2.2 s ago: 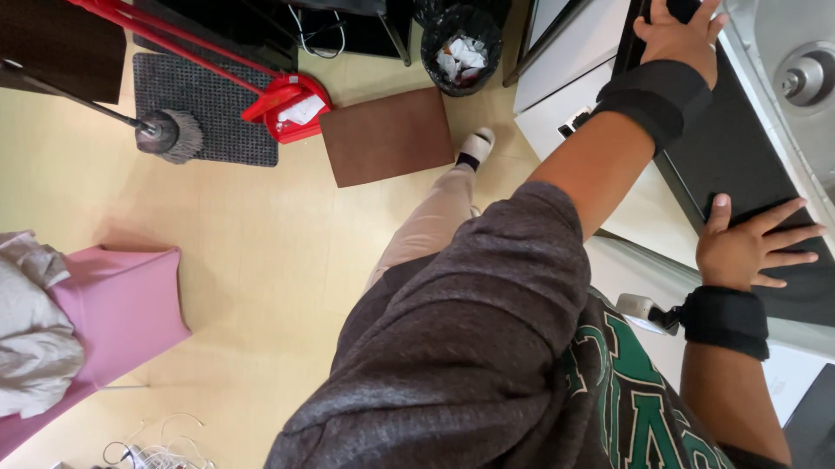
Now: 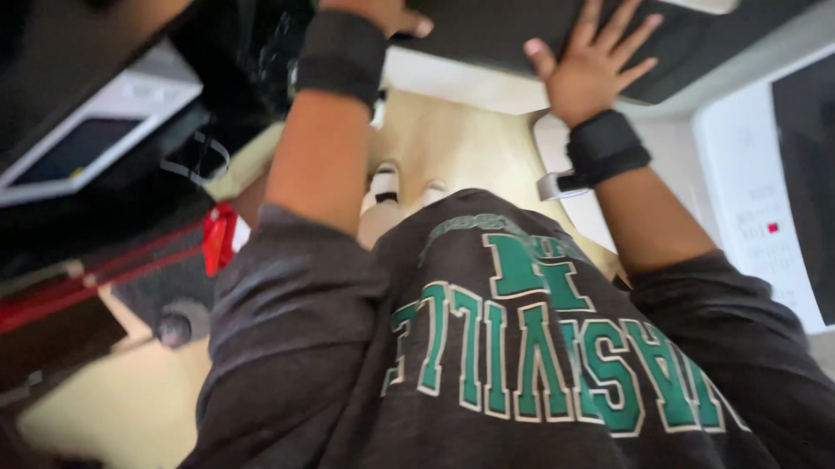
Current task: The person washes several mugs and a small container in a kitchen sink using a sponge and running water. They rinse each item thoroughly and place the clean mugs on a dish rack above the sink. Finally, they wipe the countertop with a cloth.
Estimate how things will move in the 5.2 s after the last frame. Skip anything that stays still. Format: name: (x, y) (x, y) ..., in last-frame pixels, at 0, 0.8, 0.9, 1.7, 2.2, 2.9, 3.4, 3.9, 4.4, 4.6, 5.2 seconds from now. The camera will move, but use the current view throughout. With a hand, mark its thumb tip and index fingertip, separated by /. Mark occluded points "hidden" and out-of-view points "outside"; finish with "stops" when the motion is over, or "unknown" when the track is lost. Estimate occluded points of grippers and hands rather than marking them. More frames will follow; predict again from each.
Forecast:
left hand: (425, 36)/(390, 7) (404, 18)/outside (412, 11)/outside (427, 5)/outside (422, 23)/outside (441, 12)/outside (446, 12)/outside (439, 12)/outside (431, 15)/outside (429, 14)/outside (435, 11)/outside
right hand: (531, 48)/outside (553, 60)/outside (605, 30)/outside outside outside outside outside outside outside outside outside

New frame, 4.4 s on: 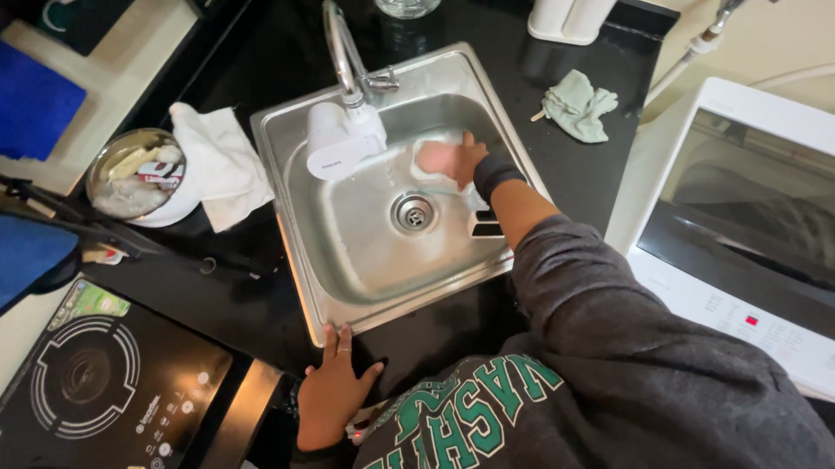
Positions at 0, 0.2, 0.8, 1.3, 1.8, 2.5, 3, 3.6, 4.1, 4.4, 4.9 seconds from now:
pale green cloth: (579, 107) (579, 107) (553, 116) (515, 167) (432, 221) (422, 217) (409, 227) (404, 212) (422, 242) (438, 210) (544, 127)
left hand: (380, 369)/(342, 325) (378, 369)/(337, 327) (381, 364)/(342, 327) (431, 269)/(415, 220) (443, 182)/(434, 174) (445, 186)/(429, 178) (359, 173)/(354, 176) (339, 195)/(320, 174) (366, 206)/(357, 202) (424, 214)/(419, 198) (401, 298)/(387, 275)
right hand: (458, 187)/(468, 128) (467, 149)/(476, 112) (540, 144)/(544, 113) (524, 157)/(521, 152) (458, 178)/(461, 171) (446, 175)/(450, 173) (472, 143)/(474, 140) (488, 162)/(491, 154) (457, 170)/(454, 180) (433, 226)/(434, 190) (540, 135)/(545, 124)

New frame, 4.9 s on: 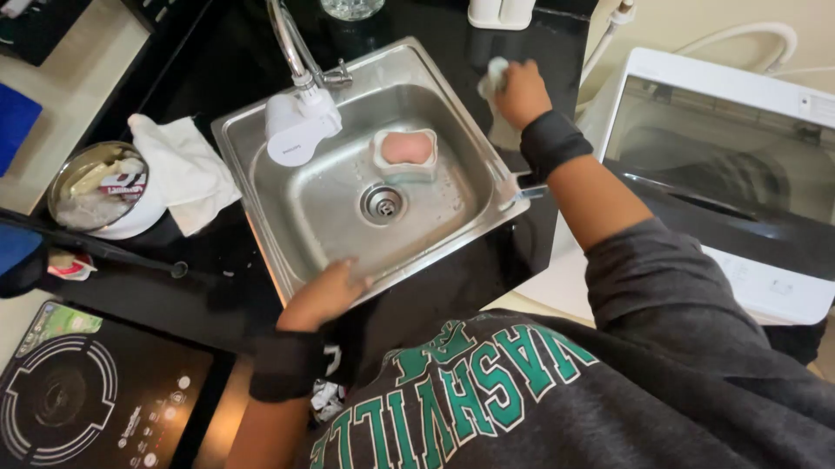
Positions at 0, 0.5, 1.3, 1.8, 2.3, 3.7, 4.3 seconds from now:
pale green cloth: (496, 86) (556, 41) outside (558, 58) (540, 68) outside outside
white toothbrush holder with pink packet: (501, 13) (501, 13) (501, 13) (501, 13) (501, 13) outside outside
left hand: (368, 276)/(353, 254) (378, 298)/(358, 262) (368, 319)/(346, 270) (367, 315)/(345, 265) (347, 308)/(325, 260) (373, 302)/(349, 265) (374, 296)/(351, 260)
right hand: (498, 97)/(502, 85) (513, 79)/(547, 52) (594, 16)/outside (537, 90)/(548, 78) (527, 99)/(516, 101) outside outside

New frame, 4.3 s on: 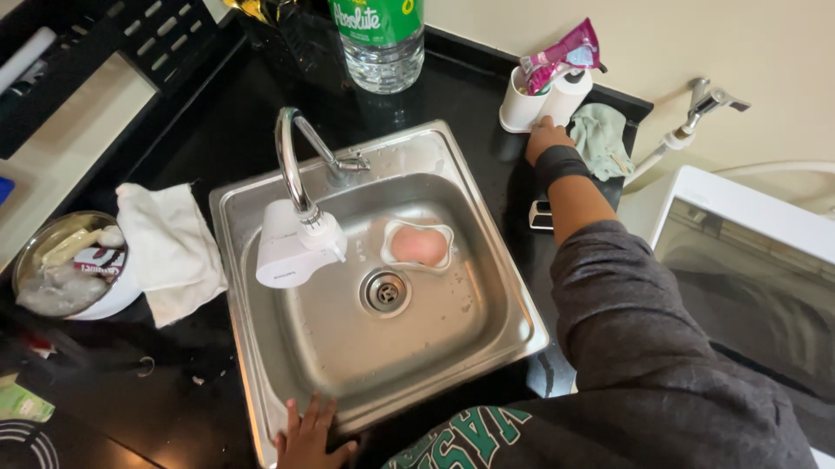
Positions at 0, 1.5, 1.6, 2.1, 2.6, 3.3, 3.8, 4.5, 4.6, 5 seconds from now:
pale green cloth: (600, 139) (600, 139) (600, 139) (600, 139) (600, 139) (576, 49) (538, 35) (565, 44) (572, 56) (599, 145)
white toothbrush holder with pink packet: (545, 98) (507, 188) (508, 185) (551, 156) stops
left hand: (353, 451)/(332, 399) (363, 441)/(342, 396) (364, 438)/(343, 394) (363, 436)/(342, 389) (374, 428)/(346, 380) (406, 415)/(369, 372) (419, 423)/(378, 383) (416, 395)/(374, 364) (408, 393)/(368, 362) (399, 384)/(366, 343)
right hand: (536, 136)/(539, 127) (476, 235)/(496, 213) (474, 232)/(490, 215) (481, 224)/(491, 226) unknown

